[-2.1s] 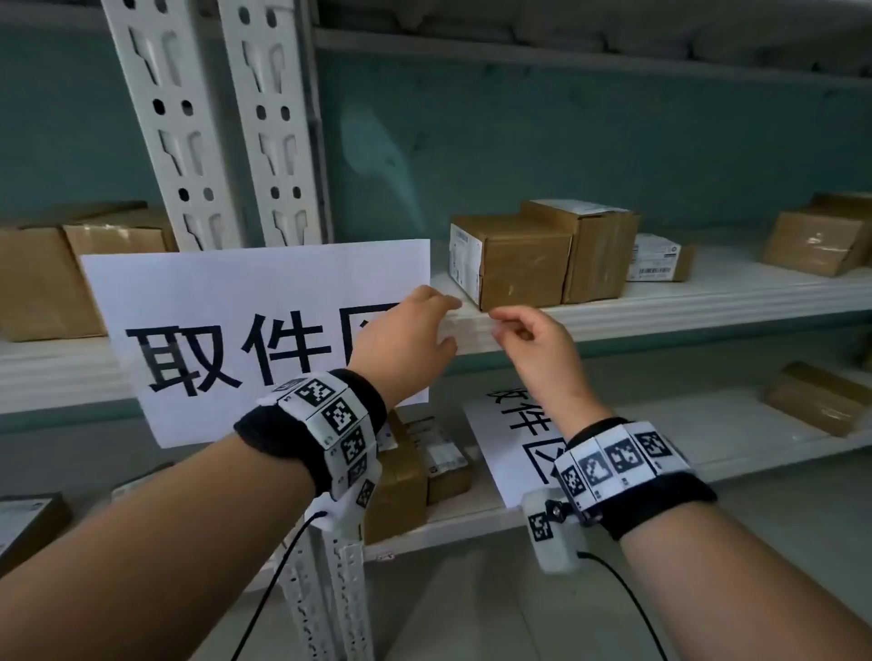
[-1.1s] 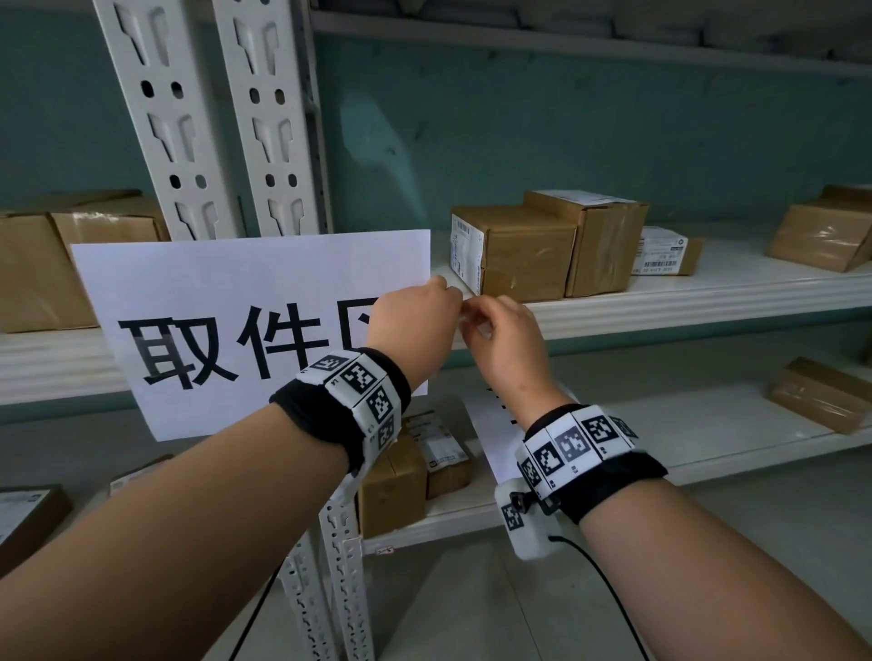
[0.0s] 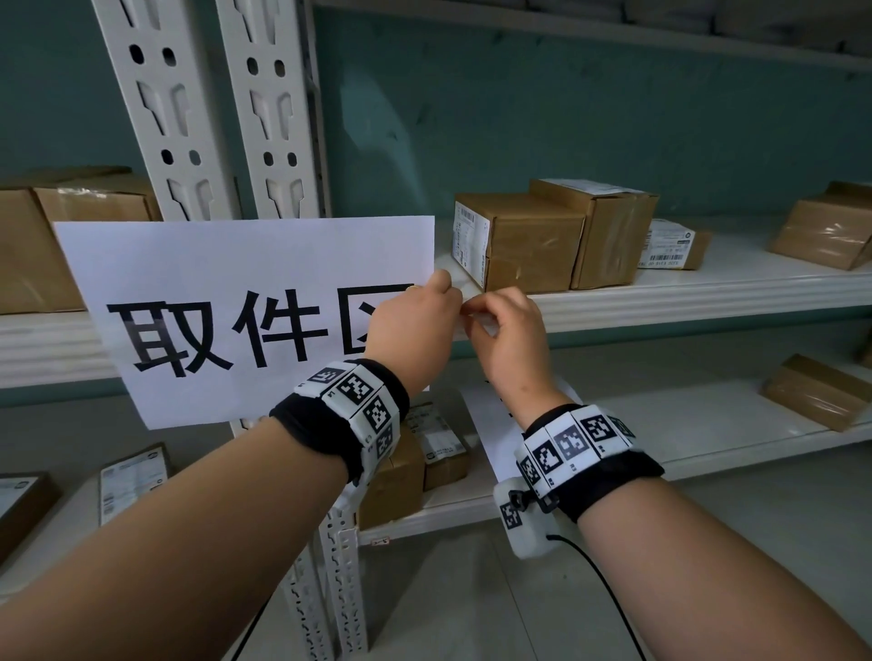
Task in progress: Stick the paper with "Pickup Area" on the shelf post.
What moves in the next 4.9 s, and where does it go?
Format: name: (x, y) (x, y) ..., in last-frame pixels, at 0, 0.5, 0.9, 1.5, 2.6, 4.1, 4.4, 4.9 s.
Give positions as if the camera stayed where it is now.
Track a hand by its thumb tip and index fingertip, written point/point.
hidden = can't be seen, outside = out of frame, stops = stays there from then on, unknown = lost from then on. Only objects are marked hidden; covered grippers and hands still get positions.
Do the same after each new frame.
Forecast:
white paper sign 取件区 (Pickup Area): (267, 323) (267, 323) (267, 323) (267, 323) (265, 333) (230, 327) stops
left hand: (430, 310)/(442, 311) (431, 315)/(444, 316) (427, 316)/(441, 318) (424, 320)/(441, 321) (430, 324)/(444, 320) (147, 354)/(154, 351) (87, 341)/(73, 308) (96, 328)/(100, 322)
right hand: (465, 317)/(459, 313) (469, 325)/(461, 323) (471, 325)/(461, 320) (468, 330)/(457, 330) (466, 336)/(456, 338) (244, 371)/(241, 369) (228, 374)/(226, 372) (234, 373)/(236, 372)

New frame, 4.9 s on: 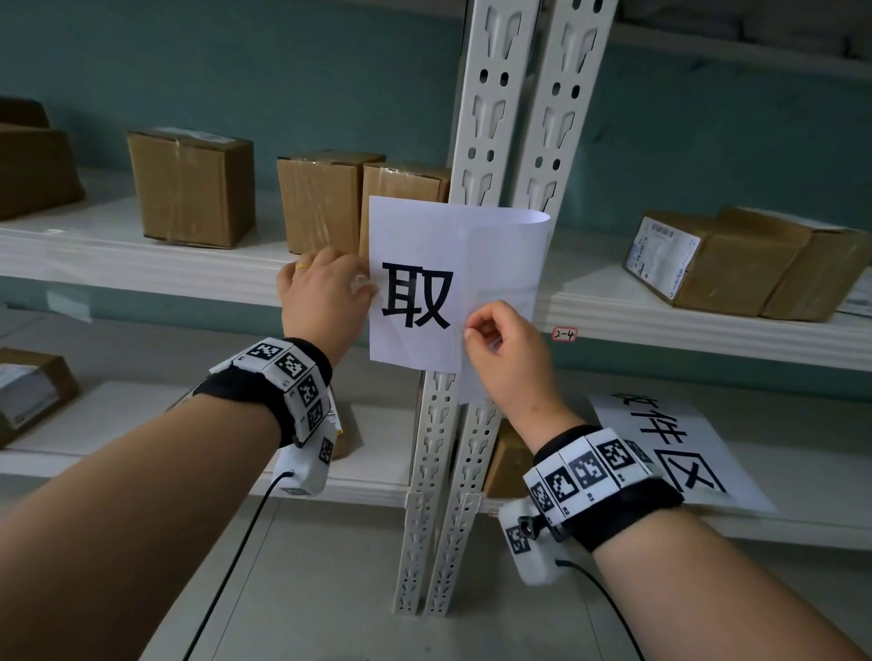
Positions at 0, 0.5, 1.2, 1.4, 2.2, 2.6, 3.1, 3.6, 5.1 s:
white paper sign 取件区 (Pickup Area): (466, 294) (468, 295) (468, 298) (467, 298) (460, 300) (455, 307) (458, 308) (461, 310) (429, 362)
left hand: (370, 276)/(366, 272) (359, 269)/(363, 268) (350, 279)/(355, 279) (345, 285)/(352, 282) (338, 292)/(345, 289) (337, 297)/(344, 294) (339, 298)/(342, 295) (341, 302)/(344, 298) (291, 348)/(285, 358)
right hand: (470, 329)/(468, 329) (484, 328)/(481, 327) (517, 326)/(513, 326) (522, 328)/(516, 327) (544, 325)/(538, 323) (548, 328)/(542, 325) (566, 330)/(562, 327) (582, 337)/(581, 328) (578, 387)/(572, 370)

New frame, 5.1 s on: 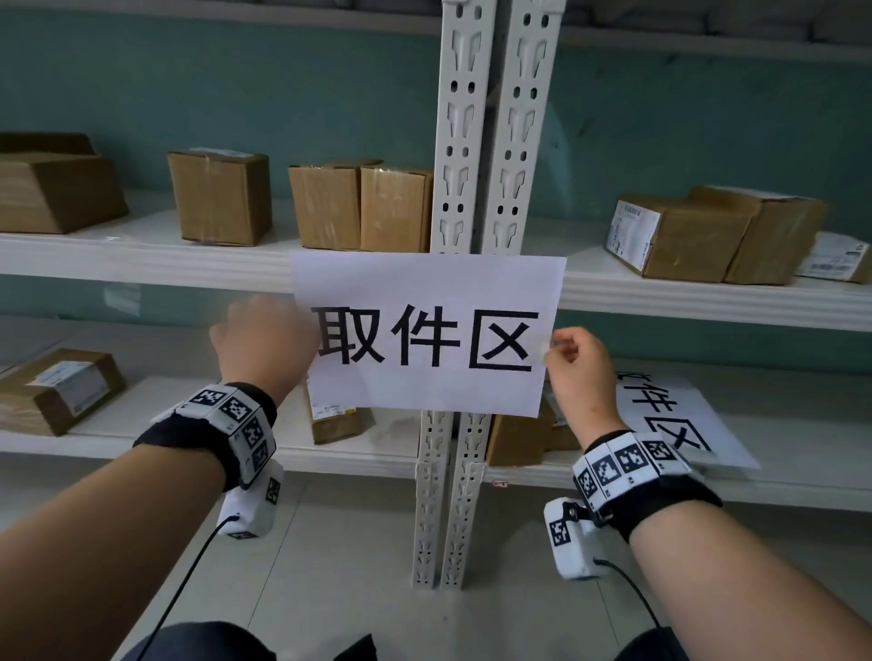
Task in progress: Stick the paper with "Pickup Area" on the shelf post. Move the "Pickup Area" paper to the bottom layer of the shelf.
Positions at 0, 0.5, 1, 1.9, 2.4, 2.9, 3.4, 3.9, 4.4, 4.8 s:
white paper sign 取件区 (Pickup Area): (425, 335) (436, 346) (436, 358) (394, 449) (367, 446) (337, 446) (348, 433) (343, 422) (345, 414) (341, 410)
left hand: (306, 322)/(302, 332) (321, 305)/(311, 309) (319, 318)/(314, 324) (363, 377)/(364, 376) (313, 380)/(329, 342) (255, 388)/(194, 333) (275, 449)/(275, 445) (285, 428)/(281, 438) (279, 407)/(278, 430) (264, 409)/(265, 420)
right hand: (555, 349)/(550, 335) (563, 374)/(557, 366) (573, 386)/(566, 375) (455, 444)/(465, 398) (427, 426)/(424, 425) (388, 408)/(383, 408) (387, 405)/(383, 412) (384, 393)/(382, 396) (386, 397)/(379, 405) (381, 396)/(386, 402)

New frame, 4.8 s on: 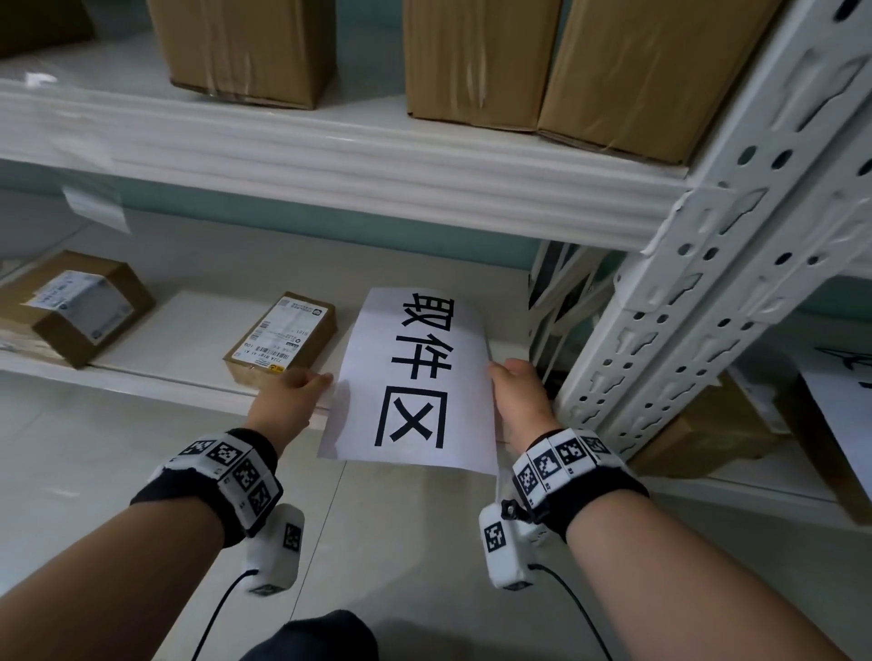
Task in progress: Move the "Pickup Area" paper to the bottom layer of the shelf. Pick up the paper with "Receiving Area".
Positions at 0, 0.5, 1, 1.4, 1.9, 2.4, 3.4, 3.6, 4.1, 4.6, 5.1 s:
white paper sign 收件区 (Receiving Area): (845, 402) (845, 402) (845, 402) (845, 402) (845, 402) (847, 415) outside outside outside (848, 444) (693, 411)
left hand: (328, 372)/(330, 386) (342, 370)/(340, 375) (616, 392)/(598, 412) outside/(866, 454) outside outside/(862, 496) outside outside outside (867, 429)/outside (677, 445)/(665, 418)
right hand: (489, 364)/(496, 375) (527, 383)/(516, 376) (869, 455)/(805, 437) outside outside outside outside outside outside outside outside

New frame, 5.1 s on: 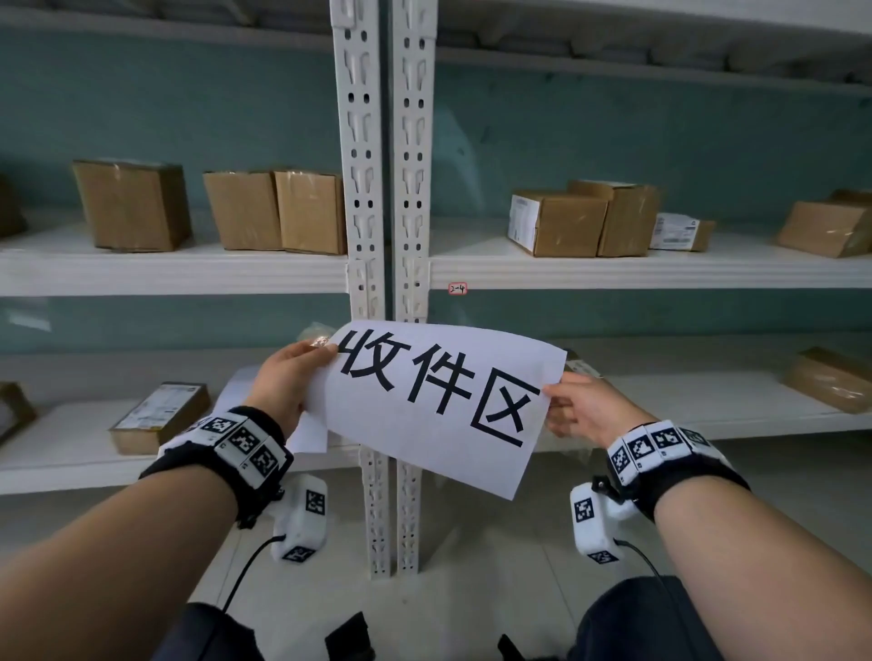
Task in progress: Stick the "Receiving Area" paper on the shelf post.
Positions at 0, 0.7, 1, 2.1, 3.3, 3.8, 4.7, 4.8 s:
white paper sign 收件区 (Receiving Area): (437, 384) (396, 327) (384, 310) (412, 297) (409, 274) stops
left hand: (337, 348)/(341, 345) (285, 308)/(287, 308) (282, 290)/(285, 287) (311, 282)/(307, 270) (298, 280)/(300, 280) (300, 278)/(303, 281) (306, 278)/(313, 282) (306, 279)/(312, 282)
right hand: (544, 390)/(534, 382) (501, 346)/(495, 340) (500, 314)/(493, 310) (515, 323)/(508, 318) (525, 272)/(523, 271) (527, 266)/(536, 260) (529, 265)/(547, 264) (534, 265)/(548, 270)

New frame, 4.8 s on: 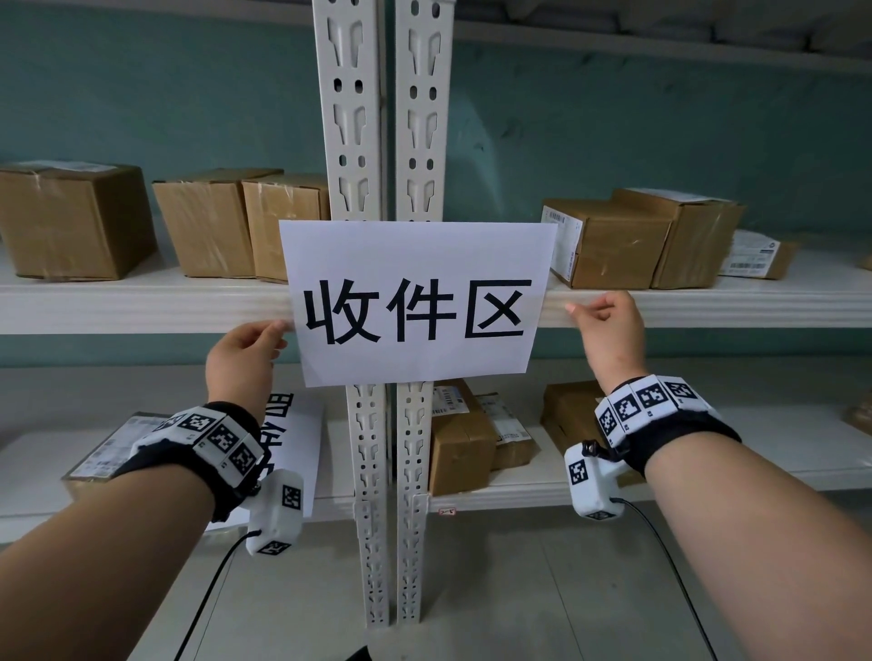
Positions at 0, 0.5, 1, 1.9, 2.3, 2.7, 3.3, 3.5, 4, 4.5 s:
left hand: (283, 317)/(291, 322) (283, 316)/(293, 323) (280, 314)/(288, 323) (271, 319)/(282, 321) (261, 320)/(275, 313) (243, 330)/(249, 319) (226, 329)/(239, 319) (261, 333)/(275, 325) (430, 306)/(448, 307) (523, 311)/(541, 309)
right hand: (572, 300)/(589, 305) (575, 307)/(570, 311) (569, 316)/(560, 317) (560, 316)/(549, 316) (555, 318)/(544, 313) (563, 322)/(555, 312) (577, 323)/(560, 318) (561, 322)/(540, 320) (551, 300)/(530, 306) (620, 306)/(597, 308)

